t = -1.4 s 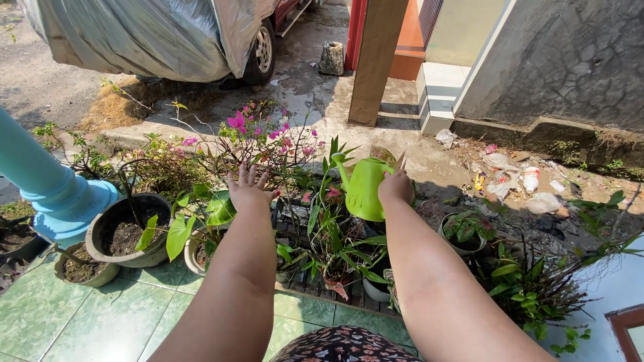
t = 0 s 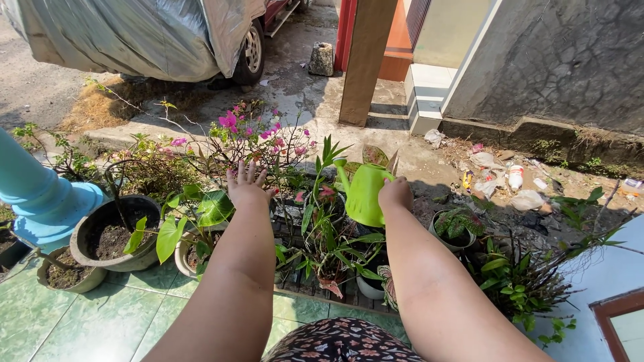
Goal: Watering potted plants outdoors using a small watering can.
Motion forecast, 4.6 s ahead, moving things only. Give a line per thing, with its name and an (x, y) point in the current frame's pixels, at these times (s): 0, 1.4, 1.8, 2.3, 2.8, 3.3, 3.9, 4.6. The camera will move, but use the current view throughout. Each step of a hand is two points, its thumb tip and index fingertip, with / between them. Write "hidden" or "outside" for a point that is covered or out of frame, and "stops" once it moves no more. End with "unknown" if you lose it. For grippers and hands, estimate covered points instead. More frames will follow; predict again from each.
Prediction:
left hand: (275, 190)/(265, 169) (271, 193)/(260, 174) (263, 196)/(252, 188) (258, 206)/(253, 189) (257, 207)/(252, 190) (256, 210)/(250, 191) (259, 206)/(253, 191) (258, 211)/(252, 197)

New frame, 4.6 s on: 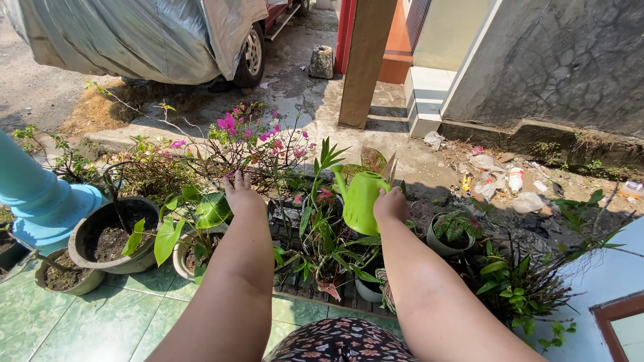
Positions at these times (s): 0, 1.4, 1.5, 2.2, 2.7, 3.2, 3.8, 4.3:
left hand: (256, 210)/(251, 196) (262, 200)/(252, 183) (262, 201)/(252, 184) (259, 183)/(250, 163) (252, 192)/(241, 173) stops
right hand: (382, 189)/(392, 195) (377, 195)/(385, 202) (377, 194)/(386, 202) (376, 180)/(386, 187) (369, 186)/(376, 192) stops

